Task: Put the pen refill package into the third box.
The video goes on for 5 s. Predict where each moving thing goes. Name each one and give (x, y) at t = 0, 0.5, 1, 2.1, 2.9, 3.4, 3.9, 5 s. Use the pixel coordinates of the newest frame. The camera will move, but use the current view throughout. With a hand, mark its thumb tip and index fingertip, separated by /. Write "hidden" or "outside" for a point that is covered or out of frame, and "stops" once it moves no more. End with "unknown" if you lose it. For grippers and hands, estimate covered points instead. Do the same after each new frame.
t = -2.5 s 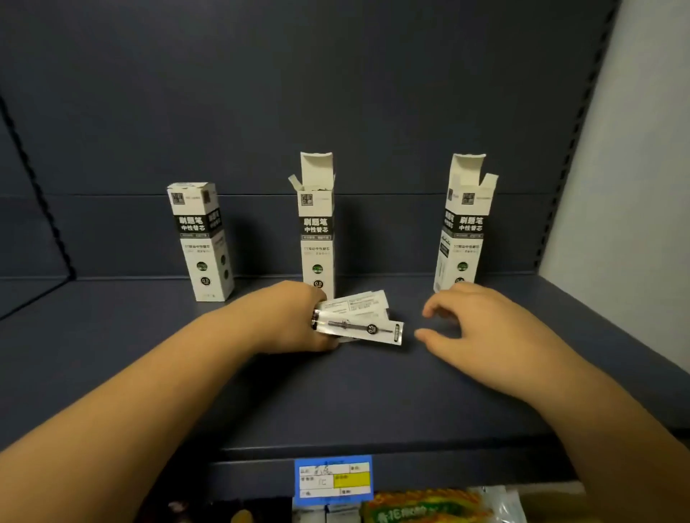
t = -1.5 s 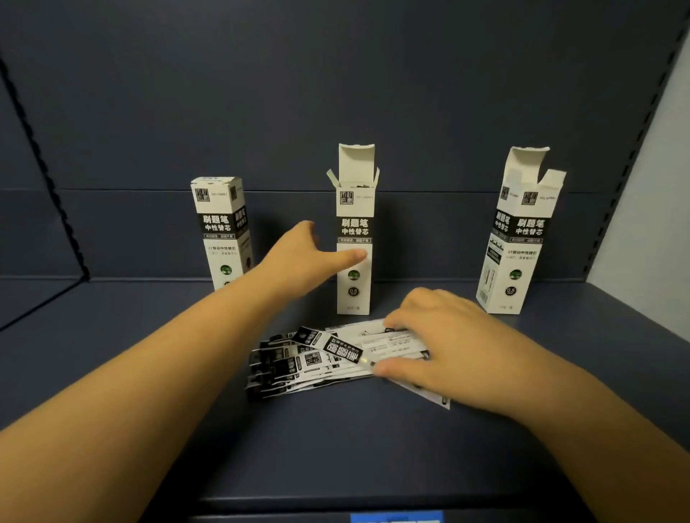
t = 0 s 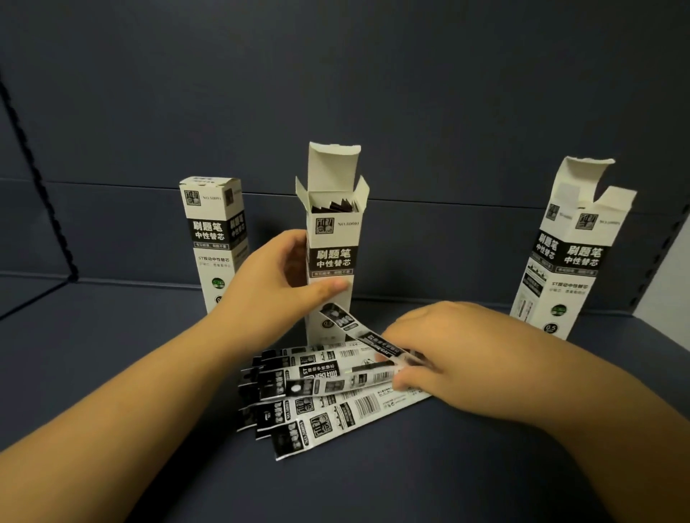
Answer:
white pen refill box: (331, 267) (329, 268) (332, 270) (351, 279) (357, 278) (339, 271) (331, 267) (329, 269)
pair of pen refill packages: (367, 356) (404, 268) (481, 208) (443, 226) hidden hidden hidden hidden
pair of pen refill packages: hidden hidden hidden hidden hidden hidden (372, 406) (354, 389)
left hand: (349, 285)/(333, 242) (344, 285)/(330, 242) (349, 291)/(340, 246) (364, 321)/(366, 260) (366, 318)/(370, 255) (353, 290)/(340, 239) (345, 285)/(330, 234) (345, 285)/(328, 231)
right hand: (380, 378)/(411, 373) (373, 308)/(374, 306) (441, 231)/(420, 227) (387, 268)/(372, 238) (394, 247)/(384, 245) (391, 375)/(378, 342) (371, 408)/(345, 403) (368, 401)/(360, 387)

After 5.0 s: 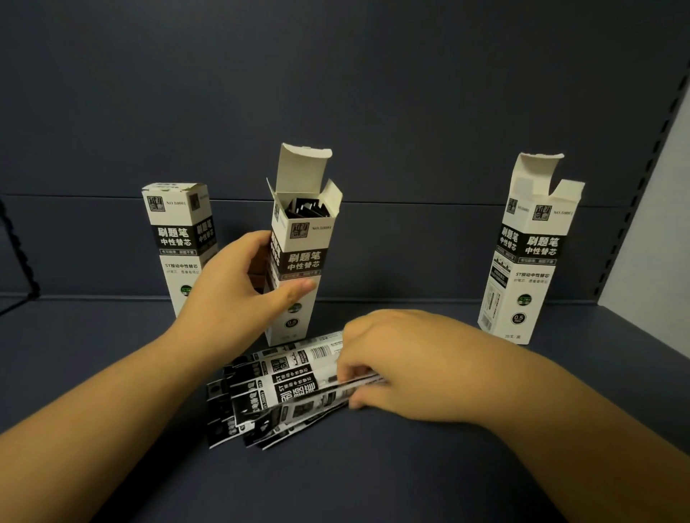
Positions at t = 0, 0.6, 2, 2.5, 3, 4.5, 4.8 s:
white pen refill box: (298, 269) (298, 268) (319, 269) (326, 279) (330, 281) (302, 273) (301, 271)
pair of pen refill packages: (327, 388) (377, 254) (487, 173) (445, 200) (374, 244) hidden hidden
left hand: (314, 284)/(296, 232) (312, 285)/(297, 237) (320, 308)/(317, 246) (326, 320)/(327, 256) (334, 324)/(333, 259) (316, 289)/(305, 238) (314, 288)/(304, 237)
right hand: (340, 399)/(333, 386) (367, 290)/(359, 285) (435, 183)/(425, 167) (393, 223)/(383, 212) (361, 246)/(355, 244) (337, 386)/(320, 363) (335, 383)/(327, 371)

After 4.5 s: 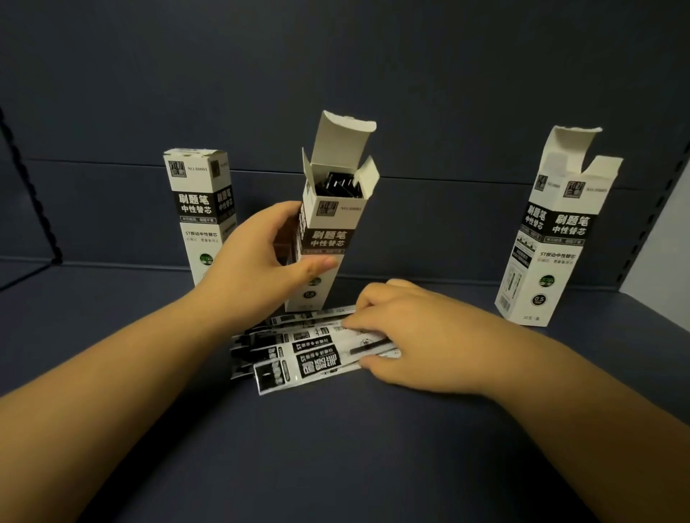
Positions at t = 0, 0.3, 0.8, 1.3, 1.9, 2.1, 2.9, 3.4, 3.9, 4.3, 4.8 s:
white pen refill box: (322, 243) (321, 241) (320, 242) (321, 241) (336, 239) (343, 244) (344, 245) (346, 253) stops
pair of pen refill packages: (329, 357) (328, 357) (350, 321) (429, 205) (561, 134) (530, 152) (540, 158) (500, 163) (462, 172) (431, 195) hidden
left hand: (336, 260)/(327, 207) (334, 258)/(325, 207) (335, 260)/(326, 209) (334, 262)/(327, 212) (339, 276)/(339, 216) (342, 284)/(344, 225) (343, 283)/(346, 227) (347, 295)/(350, 232) stops
right hand: (354, 356)/(338, 334) (352, 353)/(344, 342) (369, 316)/(359, 317) (389, 263)/(391, 244) (464, 165)/(467, 153) (441, 179)/(440, 164) (438, 177)/(440, 168) (411, 203)/(422, 186) (415, 182)/(404, 171) (413, 195)/(412, 180) (384, 226)/(376, 225)

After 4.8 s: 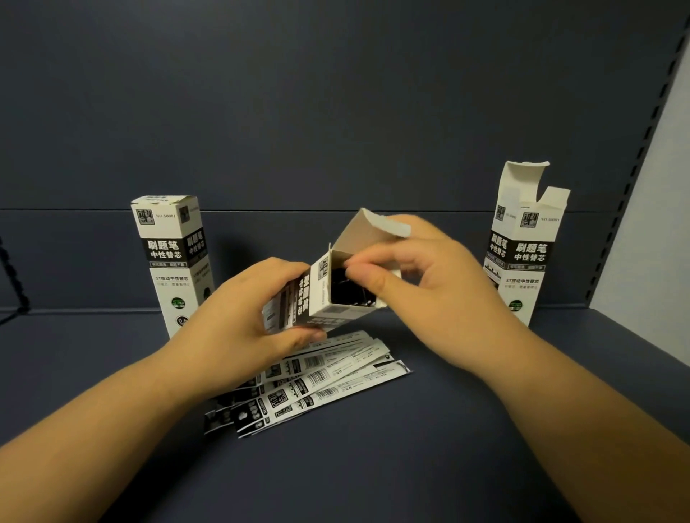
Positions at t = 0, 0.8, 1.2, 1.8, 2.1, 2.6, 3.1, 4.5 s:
white pen refill box: (319, 294) (297, 285) (294, 283) (290, 283) (290, 283) (289, 281) (298, 278) (324, 274)
pair of pen refill packages: hidden hidden (309, 388) (303, 372) (315, 352) (332, 347) (393, 257) (479, 219)
left hand: (323, 337)/(324, 272) (312, 308)/(304, 254) (304, 303)/(295, 249) (304, 303)/(294, 248) (302, 301)/(293, 249) (301, 298)/(292, 248) (305, 307)/(302, 248) (333, 310)/(322, 253)
right hand: (348, 269)/(339, 269) (355, 296)/(355, 290) (331, 387)/(308, 366) (329, 382)/(317, 362) (334, 355)/(334, 352) (335, 359)/(343, 369) (360, 291)/(355, 274) (420, 209)/(430, 217)

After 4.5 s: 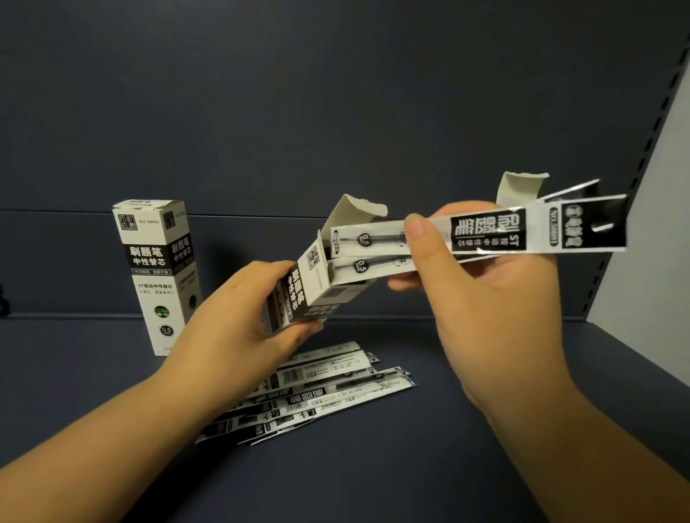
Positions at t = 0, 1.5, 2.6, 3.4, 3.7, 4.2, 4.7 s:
white pen refill box: (313, 286) (336, 307) (338, 302) (310, 284) stops
pair of pen refill packages: (474, 237) (425, 253) hidden hidden hidden hidden hidden
left hand: (321, 325)/(312, 263) (341, 346)/(337, 280) (341, 343)/(336, 275) (325, 296)/(296, 189) (296, 252)/(299, 201) (301, 249)/(310, 206) (298, 254)/(288, 203)
right hand: (412, 224)/(422, 234) (365, 265)/(367, 288) (362, 291)/(347, 292) (332, 264)/(335, 207) (317, 235)/(310, 207) (329, 207)/(322, 192) (328, 199)/(311, 201)

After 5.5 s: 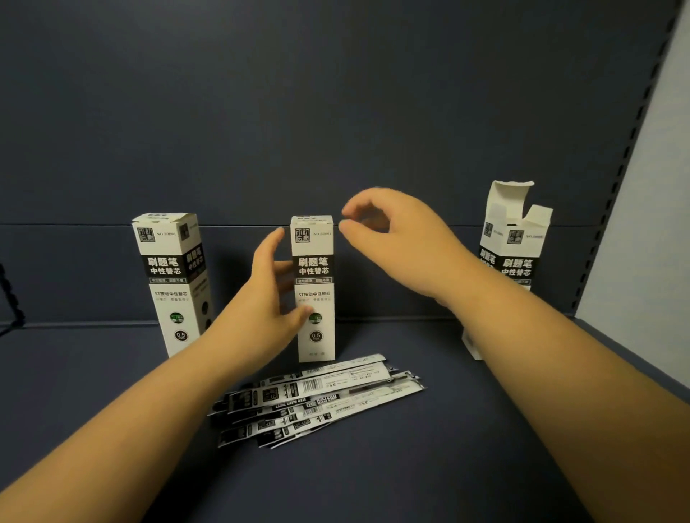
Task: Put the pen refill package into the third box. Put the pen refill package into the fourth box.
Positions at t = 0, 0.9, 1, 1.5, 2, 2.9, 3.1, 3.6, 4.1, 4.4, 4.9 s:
white pen refill box: (503, 278) (503, 278) (503, 278) (511, 292) (324, 287) (256, 304) (252, 309) (246, 303) (244, 303) (242, 301) (235, 296)
pair of pen refill packages: hidden hidden hidden hidden hidden hidden (313, 390) (317, 376) (324, 370) (323, 347) (354, 283)
left hand: (312, 309)/(282, 224) (540, 386)/(478, 300) (559, 360)/(485, 287) (535, 299)/(492, 240) (342, 308)/(323, 235) (264, 318)/(252, 259) (263, 320)/(248, 260) (257, 315)/(240, 257) (256, 313)/(238, 256) (253, 310)/(236, 255) (246, 303)/(226, 248)
right hand: (342, 222)/(339, 210) (670, 427)/(663, 386) outside outside/(685, 403) (429, 374)/(421, 338) (326, 388)/(306, 361) (329, 390)/(313, 377) (330, 391)/(329, 385) (331, 389)/(338, 383) (338, 356)/(348, 368) (356, 305)/(356, 325)

